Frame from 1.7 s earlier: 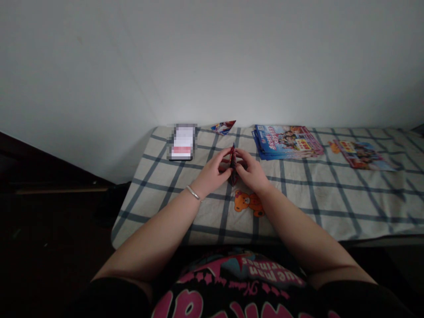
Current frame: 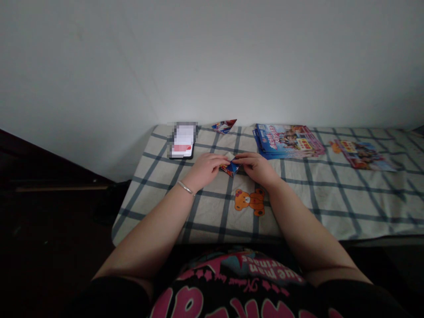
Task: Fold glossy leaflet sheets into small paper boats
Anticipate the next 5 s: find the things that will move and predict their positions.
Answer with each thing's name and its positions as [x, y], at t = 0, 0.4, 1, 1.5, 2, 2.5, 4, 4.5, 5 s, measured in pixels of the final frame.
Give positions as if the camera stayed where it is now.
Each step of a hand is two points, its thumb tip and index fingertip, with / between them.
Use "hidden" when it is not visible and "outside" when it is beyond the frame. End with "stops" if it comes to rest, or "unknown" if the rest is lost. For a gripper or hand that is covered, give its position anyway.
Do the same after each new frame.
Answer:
left hand: [219, 165]/[230, 164] [221, 168]/[230, 166] [227, 170]/[233, 163] [231, 171]/[234, 163] [233, 170]/[234, 160] [232, 169]/[231, 153] [227, 173]/[227, 161] [223, 173]/[222, 170] [226, 177]/[226, 165]
right hand: [244, 164]/[231, 162] [238, 168]/[231, 163] [235, 172]/[232, 159] [240, 168]/[233, 154] [240, 167]/[234, 155] [238, 164]/[231, 157] [238, 168]/[234, 163] [239, 169]/[234, 161] [240, 176]/[231, 166]

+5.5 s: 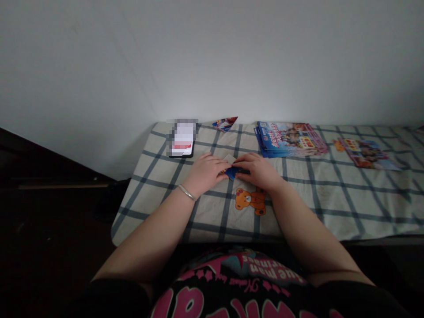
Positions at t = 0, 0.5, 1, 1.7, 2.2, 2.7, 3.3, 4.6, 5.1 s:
left hand: [227, 175]/[230, 167] [228, 172]/[228, 170] [228, 174]/[229, 173] [226, 170]/[224, 171] [227, 169]/[224, 171] [226, 167]/[224, 168] [226, 170]/[221, 171] [220, 166]/[217, 166] [221, 166]/[219, 167]
right hand: [236, 174]/[231, 167] [236, 177]/[230, 168] [236, 175]/[230, 170] [238, 170]/[233, 168] [244, 165]/[245, 167] [249, 166]/[246, 159] [238, 168]/[235, 169] [240, 166]/[240, 169] [240, 165]/[240, 169]

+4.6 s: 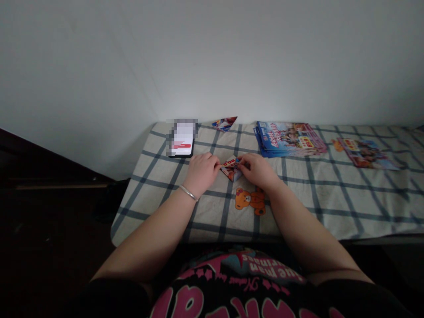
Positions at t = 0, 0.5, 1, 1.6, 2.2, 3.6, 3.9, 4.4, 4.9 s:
left hand: [219, 166]/[217, 166] [221, 166]/[218, 167] [225, 164]/[221, 164] [230, 167]/[229, 159] [230, 165]/[231, 159] [229, 166]/[230, 159] [229, 166]/[229, 159] [226, 168]/[228, 158] [224, 168]/[228, 158]
right hand: [240, 166]/[239, 169] [240, 165]/[240, 169] [244, 163]/[241, 163] [242, 164]/[238, 163] [241, 164]/[235, 162] [238, 170]/[234, 170] [243, 169]/[239, 169] [248, 167]/[244, 167] [249, 165]/[246, 166]

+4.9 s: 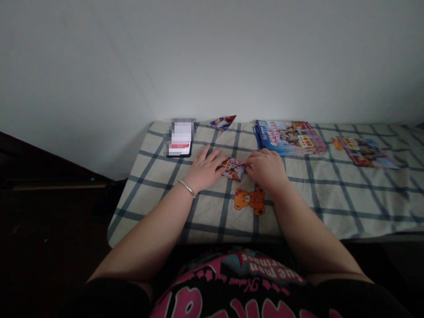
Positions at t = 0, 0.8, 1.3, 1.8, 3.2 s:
partly folded glossy leaflet: [234, 168] [231, 169] [230, 171] [230, 176] [229, 164]
left hand: [223, 168]/[227, 157] [218, 166]/[226, 157] [224, 169]/[225, 158] [224, 168]/[224, 166] [222, 161]/[221, 162]
right hand: [248, 165]/[246, 165] [236, 164]/[242, 161] [234, 166]/[234, 162] [233, 168]/[232, 164] [234, 167]/[229, 155]

